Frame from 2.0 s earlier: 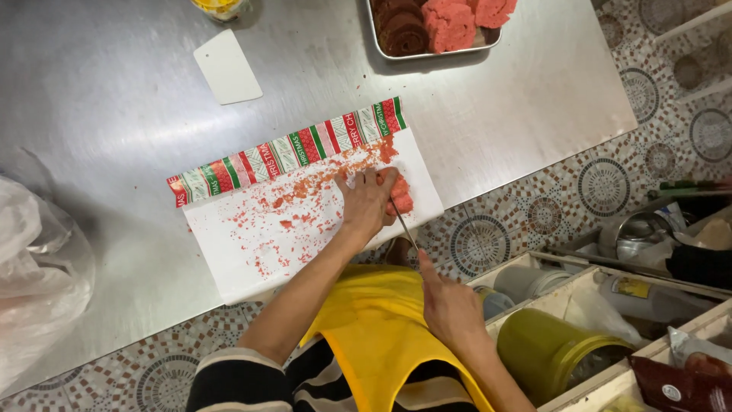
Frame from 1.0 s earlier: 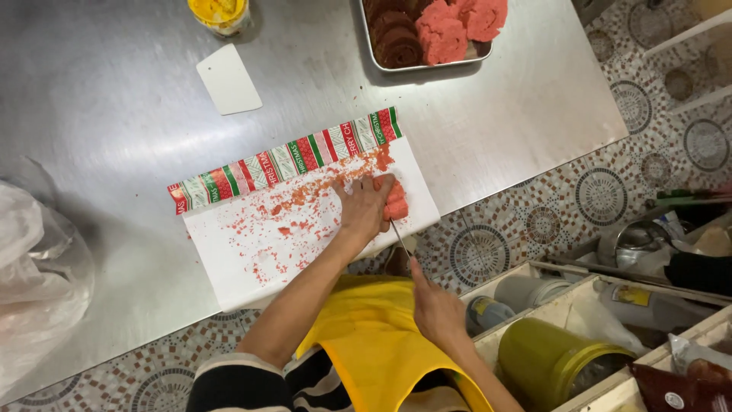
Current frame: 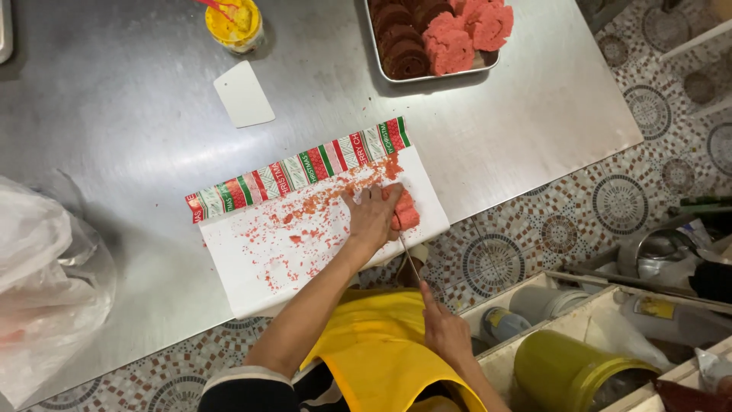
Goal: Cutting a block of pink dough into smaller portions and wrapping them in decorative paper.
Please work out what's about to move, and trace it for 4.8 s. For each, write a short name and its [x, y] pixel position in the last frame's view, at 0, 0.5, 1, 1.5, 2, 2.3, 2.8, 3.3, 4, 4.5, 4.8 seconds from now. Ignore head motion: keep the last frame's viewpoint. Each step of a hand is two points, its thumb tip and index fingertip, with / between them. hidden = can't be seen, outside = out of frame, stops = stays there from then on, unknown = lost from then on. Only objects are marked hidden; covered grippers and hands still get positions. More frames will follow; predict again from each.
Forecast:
knife with orange handle: [412, 263] [411, 264] [389, 253] [311, 231] [308, 223] stops
pink roll cake slice: [391, 215] [386, 216] [347, 221] [258, 247] [413, 80] outside outside stops
pink roll cake slice: [406, 209] [406, 209] [406, 209] [406, 209] [406, 209] [406, 209] [406, 209] [406, 209] [400, 203] [391, 190] [369, 163]
left hand: [400, 237]/[398, 185] [392, 241]/[383, 191] [366, 240]/[337, 200] [292, 247]/[243, 235] [438, 91]/[390, 78] outside outside [395, 32]/[384, 23] [409, 231]/[402, 176] [411, 207]/[382, 169] [394, 166]/[356, 158]
right hand: [425, 313]/[423, 282] [423, 311]/[421, 285] [410, 301]/[405, 276] [342, 267]/[335, 241] [439, 94]/[445, 65] outside outside [508, 29]/[506, 15] [441, 222]/[431, 208] [441, 213]/[431, 200] [443, 209]/[432, 194]

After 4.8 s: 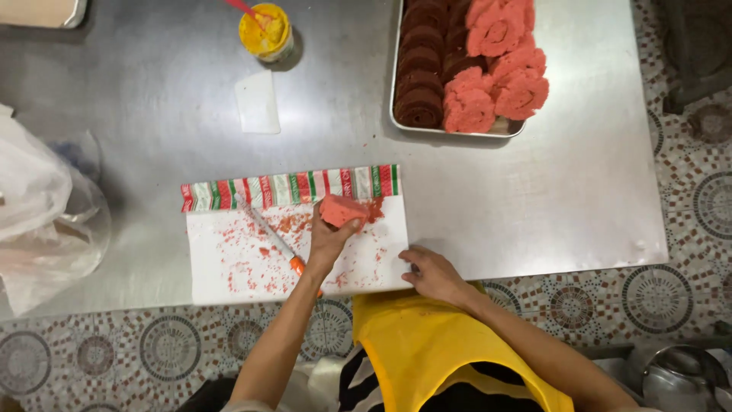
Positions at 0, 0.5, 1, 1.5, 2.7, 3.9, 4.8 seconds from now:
pink roll cake slice: [343, 213] [454, 94] [492, 51] [491, 50] [494, 59] stops
left hand: [363, 225]/[335, 202] [476, 105]/[438, 85] [510, 30]/[470, 45] [490, 46]/[471, 37] [251, 309]/[268, 294] [236, 327]/[243, 335] [301, 259]/[293, 253]
right hand: [406, 277]/[402, 257] [472, 129]/[485, 99] [512, 64]/[517, 62] [506, 51]/[516, 41] [353, 277]/[355, 268] [316, 277]/[317, 285] [627, 120]/[625, 113]

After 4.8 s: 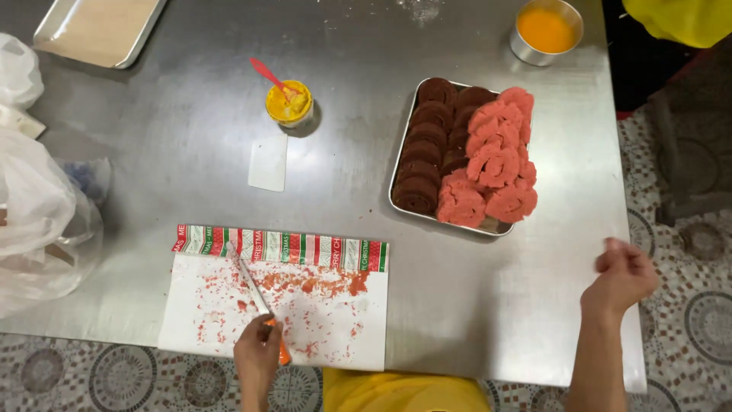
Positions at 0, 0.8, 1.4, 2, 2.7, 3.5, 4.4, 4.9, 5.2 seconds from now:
knife with orange handle: [260, 303] [263, 303] [266, 343] [289, 362] [289, 355] [289, 358] [271, 362] stops
white plastic scraper: [269, 162] [269, 162] [269, 172] [296, 172] [283, 386] [345, 304] [304, 345] [303, 342] [336, 306]
left hand: [279, 325]/[273, 316] [278, 321]/[262, 323] [263, 369]/[269, 361] [284, 395]/[292, 400] [267, 381]/[284, 370] [271, 380]/[284, 368] [255, 395]/[261, 368] [257, 392]/[263, 366] [262, 392]/[264, 362]
right hand: [612, 249]/[610, 243] [368, 246]/[352, 233] [279, 166]/[245, 166] [301, 192]/[288, 155] [297, 403]/[277, 384] [349, 320]/[331, 301] [308, 361]/[291, 343] [308, 360]/[291, 343] [349, 330]/[322, 307]

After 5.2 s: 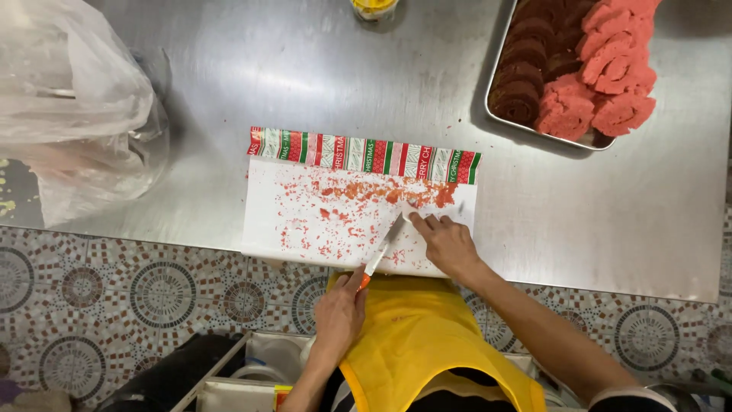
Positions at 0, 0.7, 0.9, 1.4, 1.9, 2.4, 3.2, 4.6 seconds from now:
knife with orange handle: [373, 264] [374, 261] [373, 264] [381, 253] [359, 263] [257, 181] [197, 148] [197, 148]
white plastic scraper: [428, 215] [433, 213] [432, 220] [417, 240] [444, 219] [460, 247] [469, 251] [462, 226]
left hand: [364, 290]/[362, 264] [364, 288]/[361, 263] [365, 287]/[365, 269] [360, 279]/[373, 268] [344, 290]/[350, 276] [256, 216]/[248, 200] [233, 281]/[225, 274] [351, 232]/[333, 225]
right hand: [442, 238]/[414, 215] [447, 234]/[417, 202] [452, 232]/[433, 206] [420, 267]/[402, 242] [450, 226]/[453, 198] [464, 241]/[470, 225] [476, 245]/[480, 233] [469, 224]/[463, 208]

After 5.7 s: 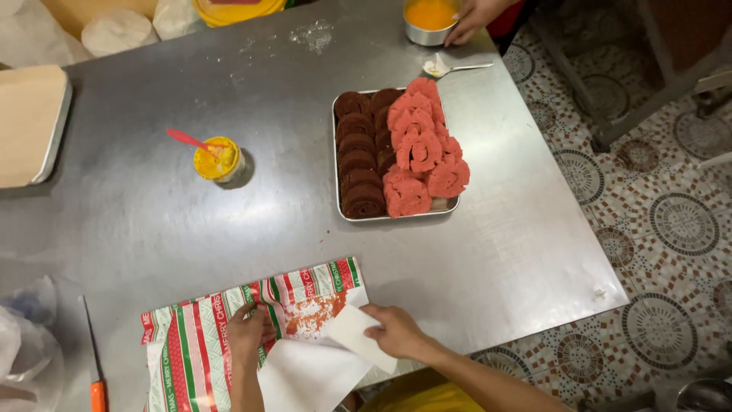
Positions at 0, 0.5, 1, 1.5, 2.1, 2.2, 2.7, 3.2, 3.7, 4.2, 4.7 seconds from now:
white plastic scraper: [363, 338] [335, 336] [354, 310] [343, 328] [331, 346] [331, 345] [375, 283] [284, 333] [278, 333] [349, 331] [321, 311]
Christmas wrapping paper: [257, 341] [254, 321] hidden hidden [250, 341] [250, 341] [246, 341] [261, 333] [259, 331] [295, 313] [304, 324]
left hand: [262, 305]/[259, 304] [303, 324]/[251, 302] unknown
right hand: [366, 331]/[358, 315] [340, 332]/[333, 309] [340, 283]/[341, 283] [311, 344]/[294, 310] [340, 365]/[343, 311] [340, 358]/[345, 314] [379, 288]/[380, 275] [282, 338]/[291, 322] [276, 337]/[291, 317] [335, 336]/[365, 313] [328, 315]/[332, 299]

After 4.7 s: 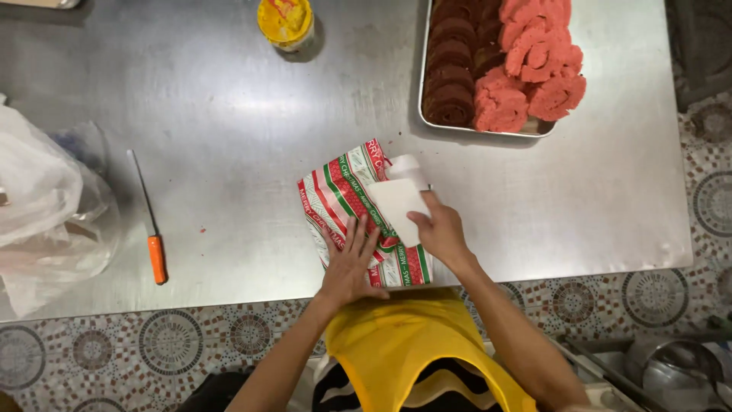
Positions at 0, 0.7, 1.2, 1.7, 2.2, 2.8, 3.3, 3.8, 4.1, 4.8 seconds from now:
white plastic scraper: [399, 209] [360, 180] [505, 218] [409, 155] [361, 154] [362, 148] [245, 193] [222, 127] [218, 211] [246, 315]
Christmas wrapping paper: [366, 220] [360, 203] [368, 190] [370, 237] [349, 250] [377, 263] [271, 324] outside outside [135, 371]
left hand: [392, 294]/[378, 227] [343, 232]/[345, 225] [341, 204]/[334, 158] [314, 251]/[303, 242] [292, 257]/[292, 249] [359, 300]/[347, 262] [270, 355]/[246, 357] outside outside [136, 397]/[113, 388]
right hand: [406, 215]/[412, 199] [377, 186]/[369, 173] [503, 221]/[517, 216] [411, 156]/[425, 149] [363, 158]/[381, 142] [363, 151]/[384, 135] [253, 188]/[253, 173] [222, 133]/[220, 112] [226, 204]/[216, 181] [250, 310]/[254, 294]

